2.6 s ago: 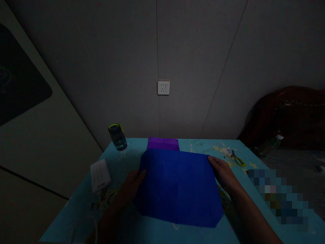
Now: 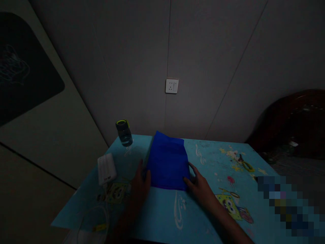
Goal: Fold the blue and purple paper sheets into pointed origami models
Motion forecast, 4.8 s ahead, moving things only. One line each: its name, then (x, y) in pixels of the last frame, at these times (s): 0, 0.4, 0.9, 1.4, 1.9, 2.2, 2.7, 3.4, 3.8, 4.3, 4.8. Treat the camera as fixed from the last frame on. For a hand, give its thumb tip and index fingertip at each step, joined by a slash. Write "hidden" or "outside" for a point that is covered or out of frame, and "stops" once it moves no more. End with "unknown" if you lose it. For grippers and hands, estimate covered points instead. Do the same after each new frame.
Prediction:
blue paper sheet: (168, 163) (169, 163) (170, 161) (173, 167) (178, 155) (175, 162) (176, 169) (168, 155) (173, 173) (159, 161) (157, 157)
stack of purple and blue paper: (168, 187) (168, 187) (170, 166) (173, 171) (178, 156) (175, 164) (176, 171) (168, 157) (173, 175) (159, 163) (156, 159)
left hand: (148, 170)/(144, 161) (153, 164)/(152, 157) (153, 157)/(151, 153) (160, 163)/(158, 156) (160, 154)/(156, 147) (162, 156)/(159, 149) (165, 163)/(164, 160) (159, 175)/(157, 160) (159, 163)/(160, 160) (149, 152)/(147, 145) (149, 156)/(151, 151)
right hand: (184, 177)/(187, 164) (188, 169)/(189, 164) (185, 159)/(188, 153) (187, 161)/(188, 154) (191, 158)/(192, 155) (191, 157)/(190, 154) (190, 159)/(189, 155) (188, 161)/(184, 158) (205, 157)/(193, 162) (173, 159)/(175, 152) (177, 160)/(176, 160)

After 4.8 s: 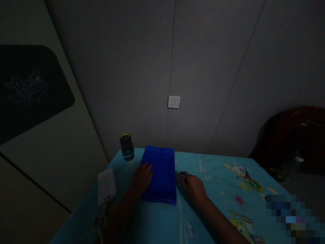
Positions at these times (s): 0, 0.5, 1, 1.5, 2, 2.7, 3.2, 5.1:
blue paper sheet: (160, 174) (158, 170) (158, 170) (158, 170) (159, 172) (159, 168) hidden (191, 189)
left hand: (152, 171)/(154, 167) (175, 193)/(176, 190) (175, 193)/(176, 189) (145, 170)/(141, 165) (144, 172)/(142, 164) (144, 166)/(144, 165) unknown
right hand: (181, 177)/(179, 176) (188, 188)/(185, 188) (187, 189)/(183, 190) (186, 192)/(182, 193) (185, 192)/(181, 194) (184, 190)/(181, 195) (137, 173)/(130, 168) (206, 179)/(203, 181)

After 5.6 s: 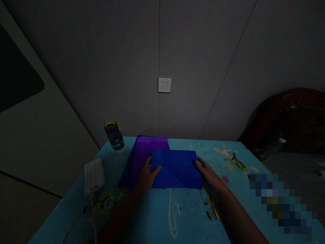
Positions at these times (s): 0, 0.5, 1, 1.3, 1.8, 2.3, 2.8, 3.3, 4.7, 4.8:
blue paper sheet: (175, 169) (180, 173) (195, 186) (195, 187) (196, 187) (193, 190) (194, 189) (194, 188) (177, 157) (180, 160)
left hand: (161, 165)/(157, 158) (165, 170)/(171, 162) (184, 183)/(192, 177) (191, 194)/(195, 180) (199, 210)/(200, 190) (191, 189)/(195, 182) (172, 190)/(182, 186) (173, 190)/(182, 185) (160, 160)/(156, 152) (160, 161)/(159, 155)
right hand: (195, 160)/(191, 156) (192, 165)/(189, 160) (205, 183)/(197, 175) (200, 192)/(195, 180) (204, 210)/(197, 185) (200, 186)/(196, 184) (205, 196)/(202, 186) (212, 194)/(203, 181) (196, 162)/(195, 152) (197, 162)/(195, 157)

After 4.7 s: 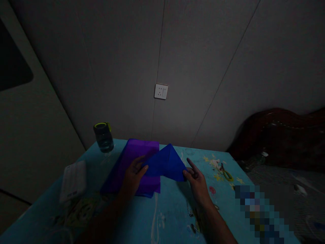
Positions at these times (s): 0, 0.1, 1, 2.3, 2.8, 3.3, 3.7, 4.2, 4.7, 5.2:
blue paper sheet: (167, 164) (169, 167) (168, 171) (165, 163) (166, 161) (164, 166) (162, 174) (163, 183) (165, 178) (165, 177)
left hand: (148, 166)/(146, 158) (149, 168)/(148, 161) (149, 170)/(149, 165) (146, 167)/(146, 163) (155, 178)/(158, 169) (164, 188)/(170, 177) (156, 176)/(158, 166) (159, 181)/(162, 173) (155, 176)/(158, 166) (153, 172)/(156, 167)
right hand: (184, 171)/(185, 160) (186, 171)/(185, 165) (183, 175)/(184, 171) (182, 173)/(181, 171) (174, 178)/(173, 175) (170, 179)/(166, 174) (170, 182)/(163, 180) (174, 194)/(169, 182) (176, 184)/(173, 179) (174, 188)/(170, 178)

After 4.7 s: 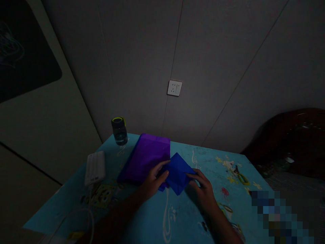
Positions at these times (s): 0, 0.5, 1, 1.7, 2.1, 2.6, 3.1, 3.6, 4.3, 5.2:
blue paper sheet: (177, 174) (178, 173) (174, 174) (175, 172) (175, 173) (180, 177) (182, 179) (182, 172) (177, 177) (176, 179)
left hand: (168, 170)/(170, 161) (166, 167)/(169, 162) (169, 172)/(170, 160) (166, 166)/(168, 161) (164, 170)/(169, 167) (171, 177)/(172, 179) (171, 175)/(177, 170) (171, 175)/(173, 163) (175, 183)/(178, 173) (177, 185)/(174, 165)
right hand: (189, 181)/(185, 175) (186, 185)/(182, 174) (190, 184)/(180, 175) (184, 189)/(175, 181) (185, 188)/(176, 179) (191, 174)/(189, 175) (191, 173)/(195, 165) (189, 175)/(184, 169) (184, 183)/(181, 172) (182, 179)/(182, 175)

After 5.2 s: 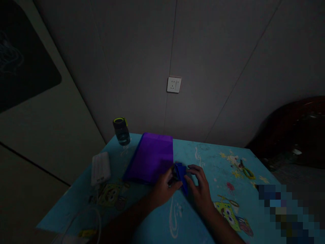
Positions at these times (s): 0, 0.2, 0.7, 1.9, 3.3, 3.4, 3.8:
blue paper sheet: (180, 176) (181, 175) (185, 174) (182, 185) (180, 173) (179, 176) (177, 179)
left hand: (181, 183)/(177, 163) (180, 184)/(179, 163) (177, 175)/(180, 164) (179, 186)/(181, 180) (172, 174)/(173, 169) (174, 177)/(176, 173) (173, 175)/(174, 172)
right hand: (186, 176)/(186, 172) (183, 183)/(183, 171) (194, 179)/(190, 168) (183, 187)/(182, 183) (184, 185)/(182, 176) (182, 186)/(179, 181) (182, 181)/(184, 179)

